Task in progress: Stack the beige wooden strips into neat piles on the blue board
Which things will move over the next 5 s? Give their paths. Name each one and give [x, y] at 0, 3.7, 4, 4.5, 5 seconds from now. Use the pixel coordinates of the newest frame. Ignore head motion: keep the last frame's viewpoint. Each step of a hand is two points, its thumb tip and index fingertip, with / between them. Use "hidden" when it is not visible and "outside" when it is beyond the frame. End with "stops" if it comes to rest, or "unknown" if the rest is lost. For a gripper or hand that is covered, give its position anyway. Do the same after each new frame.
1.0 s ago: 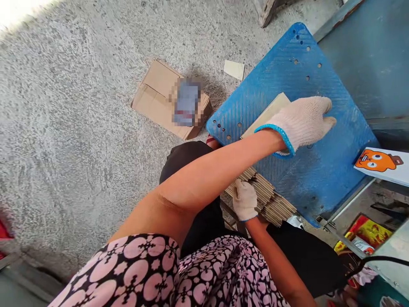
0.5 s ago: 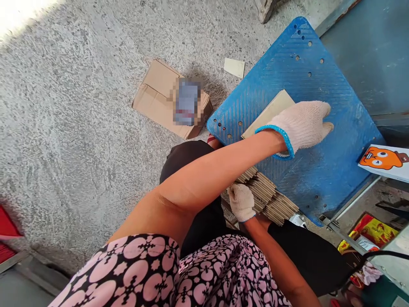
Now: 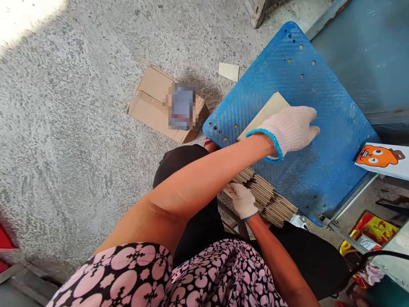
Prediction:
left hand: [315, 128]/[309, 131] [330, 131]/[325, 131] [327, 135]/[322, 135] [323, 142]/[321, 141] [321, 144]/[314, 144]
right hand: [230, 190]/[227, 189] [244, 190]/[242, 189] [239, 191]/[237, 189] [236, 191]/[237, 189] [233, 192]/[233, 194]

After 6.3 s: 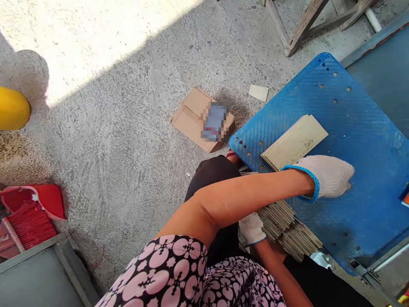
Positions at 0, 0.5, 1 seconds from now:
beige wooden strip: hidden [259, 208] [331, 183]
left hand: [349, 184]/[343, 187] [346, 176]/[336, 172] [339, 166]/[331, 174]

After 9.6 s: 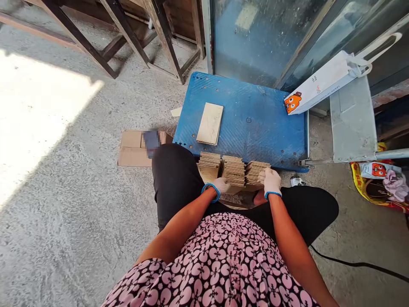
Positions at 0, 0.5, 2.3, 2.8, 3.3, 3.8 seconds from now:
left hand: [227, 185]/[227, 186] [228, 185]/[227, 188] [238, 184]/[237, 178] [235, 181]/[235, 177] [231, 179]/[231, 177] [239, 179]/[239, 184]
right hand: [265, 168]/[263, 170] [247, 176]/[246, 179] unknown

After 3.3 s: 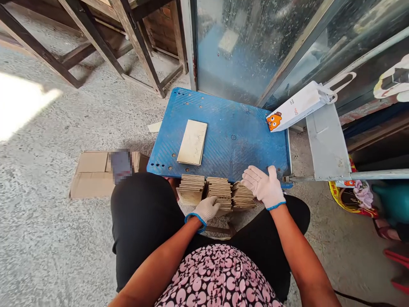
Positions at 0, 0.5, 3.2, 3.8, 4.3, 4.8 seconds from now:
left hand: [218, 204]/[218, 201] [227, 205]/[227, 210] [254, 209]/[254, 203] [239, 171]/[232, 170] [240, 169]/[233, 172] [236, 170]/[231, 169]
right hand: [270, 167]/[252, 168] [271, 171]/[250, 168] [239, 175]/[240, 176] [220, 201]/[220, 196] [222, 198]/[220, 199] [218, 202]/[216, 203]

